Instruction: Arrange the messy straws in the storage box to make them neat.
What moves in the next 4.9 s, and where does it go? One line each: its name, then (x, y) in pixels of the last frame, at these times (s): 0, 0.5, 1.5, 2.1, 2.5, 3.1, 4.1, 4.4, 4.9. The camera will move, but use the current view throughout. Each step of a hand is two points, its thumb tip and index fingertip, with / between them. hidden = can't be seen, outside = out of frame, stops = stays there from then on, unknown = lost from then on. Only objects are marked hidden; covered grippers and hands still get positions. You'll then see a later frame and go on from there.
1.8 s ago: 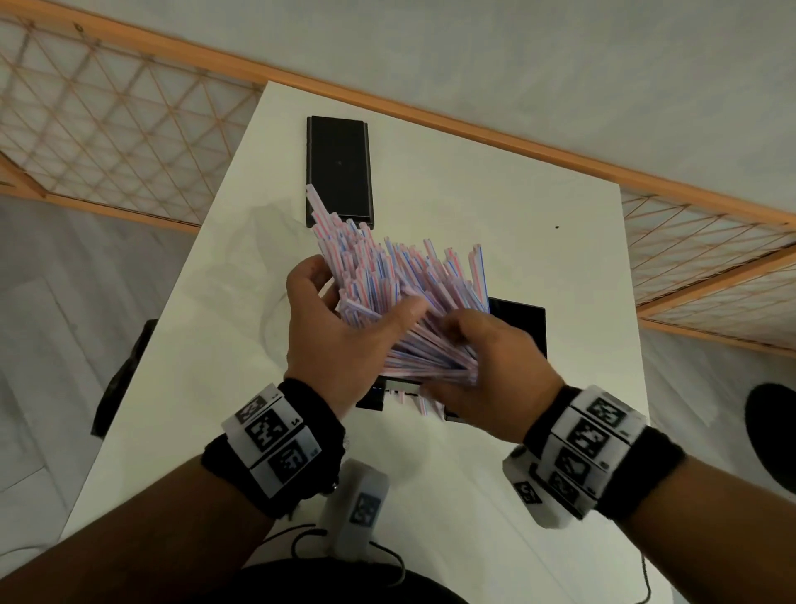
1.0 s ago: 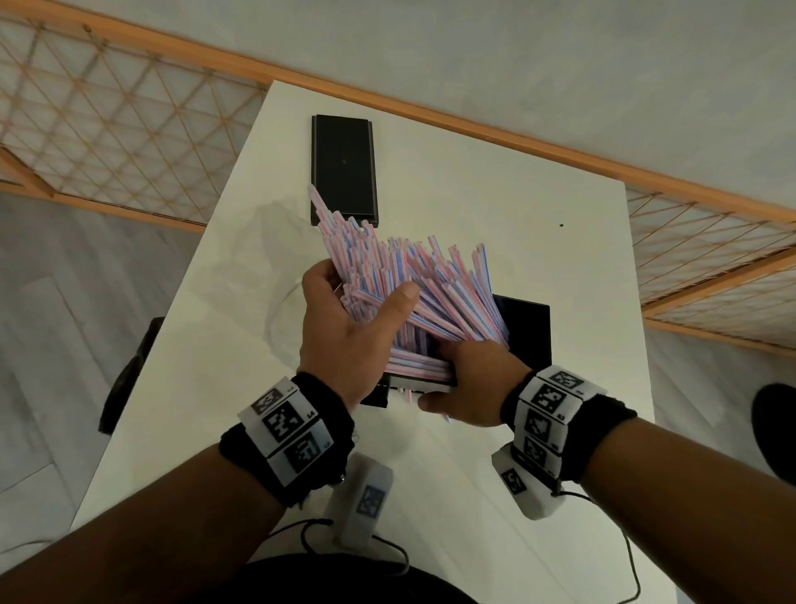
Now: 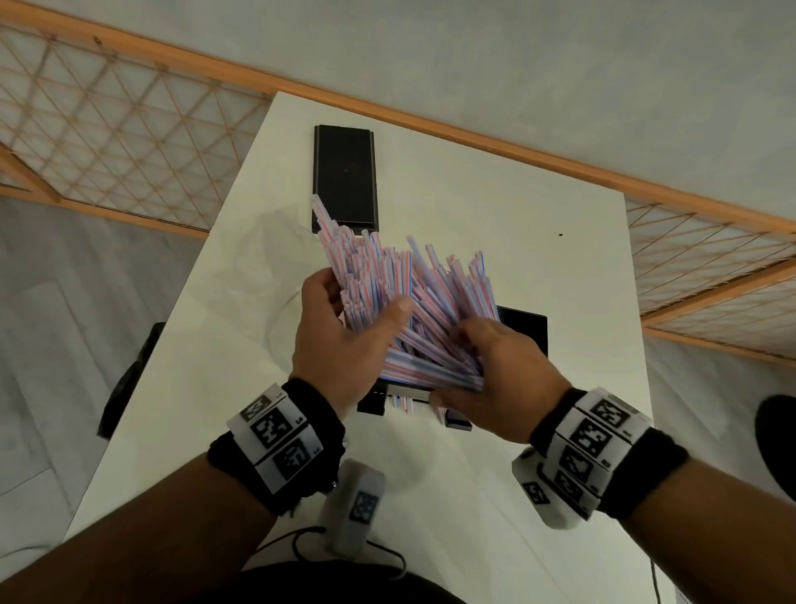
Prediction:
bundle of pink and blue striped straws: (404, 303) (405, 301) (410, 305) (399, 298) (390, 290) (410, 308) (399, 299) (402, 299) (417, 294)
left hand: (406, 298)/(354, 274) (396, 283)/(370, 276) (396, 282)/(347, 265) (402, 288)/(352, 270) (419, 292)/(361, 258) (398, 291)/(339, 265) (418, 298)/(353, 271) (416, 301)/(352, 269) (413, 322)/(343, 270)
right hand: (430, 401)/(455, 354) (402, 408)/(429, 383) (427, 415)/(446, 386) (362, 394)/(392, 363) (373, 386)/(389, 323) (426, 405)/(450, 389) (399, 407)/(422, 382) (399, 420)/(409, 366) (409, 406)/(429, 352)

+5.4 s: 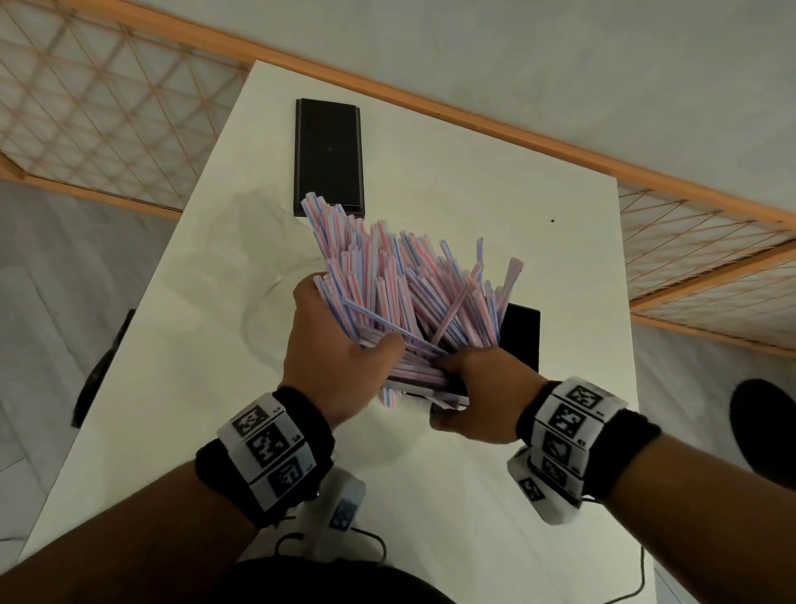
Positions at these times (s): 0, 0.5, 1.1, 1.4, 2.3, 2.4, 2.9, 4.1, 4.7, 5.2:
bundle of pink and blue striped straws: (404, 293) (402, 286) (395, 288) (398, 287) (421, 313) (451, 329) (436, 327) (415, 303) (402, 302) (390, 292)
left hand: (391, 337)/(347, 289) (389, 323)/(344, 288) (397, 321)/(342, 284) (413, 320)/(346, 281) (407, 269)/(334, 179) (432, 283)/(414, 230) (412, 337)/(398, 352) (411, 321)/(409, 331) (362, 256)/(283, 249) (399, 240)/(360, 234)
right hand: (426, 418)/(437, 392) (402, 425)/(415, 383) (405, 430)/(408, 358) (387, 413)/(409, 358) (442, 414)/(456, 406) (429, 436)/(440, 424) (437, 425)/(427, 423) (488, 357)/(506, 342) (445, 315)/(470, 278) (439, 312)/(425, 273)

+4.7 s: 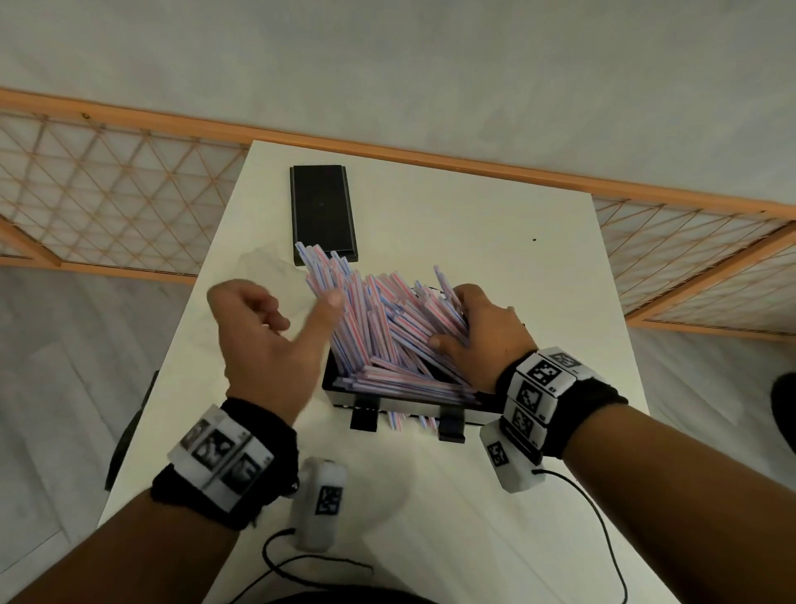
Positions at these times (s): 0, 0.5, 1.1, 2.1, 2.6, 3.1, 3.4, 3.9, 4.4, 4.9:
bundle of pink and blue striped straws: (388, 326) (375, 318) (388, 327) (388, 335) (383, 332) (377, 319) (387, 333) (383, 321) (376, 304) (379, 314)
left hand: (343, 289)/(280, 292) (374, 273)/(346, 273) (349, 277)/(338, 279) (355, 280)/(340, 280) (349, 283)/(336, 284) (348, 282)/(334, 283) (359, 296)/(335, 285) (396, 310)/(353, 281) (394, 306)/(381, 278) (347, 272)/(323, 278)
right hand: (432, 335)/(451, 300) (421, 331)/(405, 299) (441, 378)/(471, 318) (496, 313)/(482, 309) (426, 405)/(444, 373) (367, 382)/(411, 362) (408, 418)/(442, 394) (379, 418)/(398, 354) (372, 392)/(393, 312) (395, 408)/(414, 383)

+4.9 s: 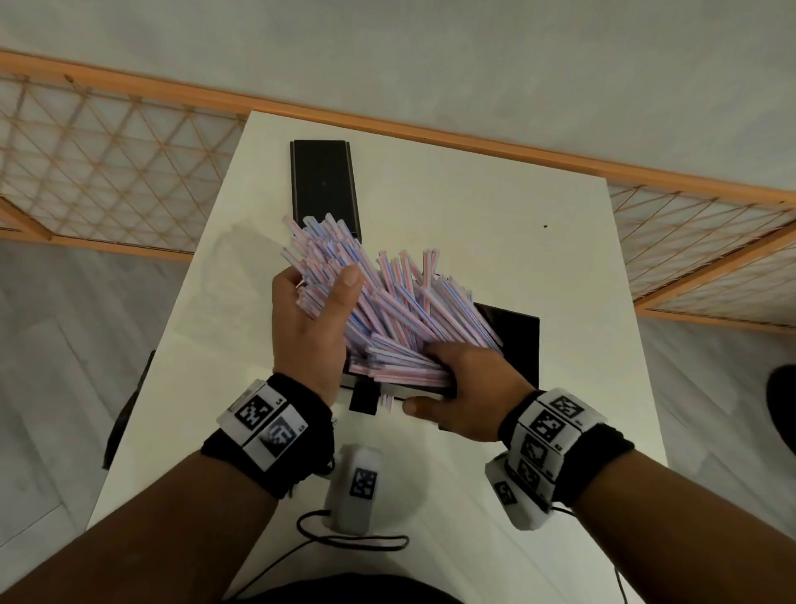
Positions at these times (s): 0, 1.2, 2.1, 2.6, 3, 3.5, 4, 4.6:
left hand: (354, 261)/(326, 265) (406, 345)/(355, 302) (354, 290)/(341, 295) (385, 306)/(368, 277) (395, 314)/(363, 296) (404, 322)/(358, 293) (386, 325)/(361, 307) (393, 326)/(367, 310)
right hand: (401, 404)/(420, 376) (415, 424)/(445, 370) (398, 420)/(406, 374) (376, 417)/(422, 407) (373, 422)/(391, 375) (353, 402)/(366, 348) (412, 415)/(439, 388) (379, 389)/(384, 360)

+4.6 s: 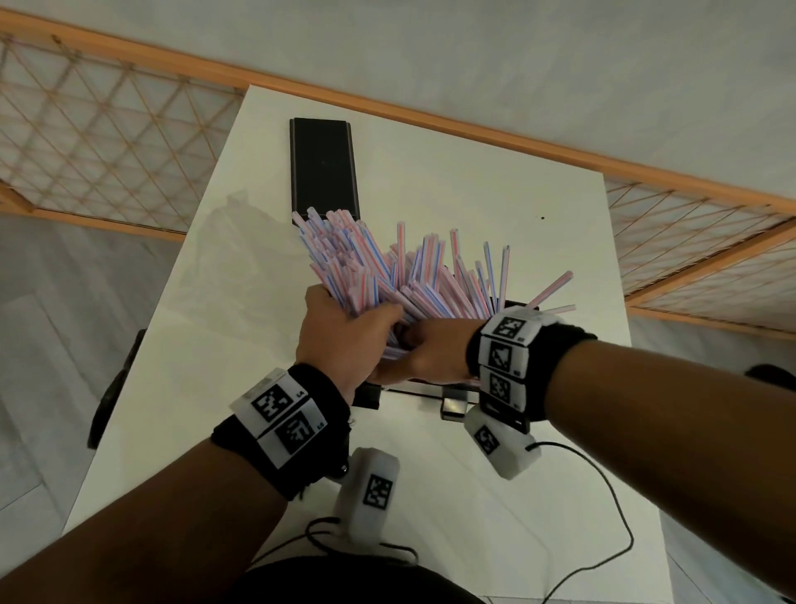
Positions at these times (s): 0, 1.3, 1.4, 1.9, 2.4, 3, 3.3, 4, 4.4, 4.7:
bundle of pink and blue striped straws: (392, 280) (391, 289) (388, 287) (389, 288) (395, 306) (392, 307) (393, 307) (400, 309) (396, 307) (384, 302)
single striped straw: (553, 311) (553, 311) (553, 311) (553, 311) (501, 341) (468, 311) (498, 257) (536, 303) hidden hidden
left hand: (394, 307)/(366, 292) (409, 313)/(371, 294) (410, 314)/(371, 291) (406, 305)/(361, 281) (404, 317)/(367, 295) (415, 325)/(365, 295) (417, 326)/(366, 292) (394, 325)/(365, 302) (396, 323)/(368, 298) (398, 332)/(373, 295)
right hand: (379, 369)/(383, 342) (361, 396)/(356, 344) (356, 392)/(347, 333) (376, 349)/(377, 344) (485, 353)/(500, 333) (501, 292)/(492, 291) (500, 265)/(482, 257) (521, 300)/(523, 305) (466, 328)/(504, 271) (422, 345)/(442, 288)

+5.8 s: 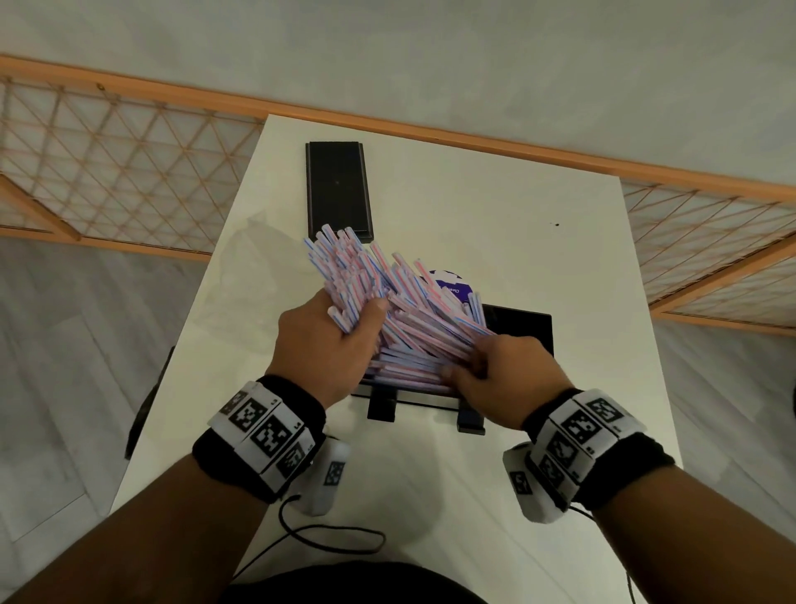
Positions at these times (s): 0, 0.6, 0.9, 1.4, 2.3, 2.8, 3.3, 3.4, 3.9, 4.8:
left hand: (371, 294)/(368, 304) (388, 292)/(374, 333) (399, 305)/(383, 327) (384, 296)/(366, 335) (387, 350)/(366, 356) (387, 337)/(346, 364) (395, 329)/(361, 359) (387, 304)/(371, 337) (356, 312)/(353, 338) (347, 263)/(350, 259)
right hand: (442, 366)/(482, 379) (386, 395)/(404, 352) (409, 390)/(444, 359) (401, 410)/(419, 379) (422, 405)/(443, 361) (403, 411)/(417, 378) (378, 403)/(389, 364) (381, 400)/(395, 360) (384, 402)/(400, 340) (418, 408)/(444, 390)

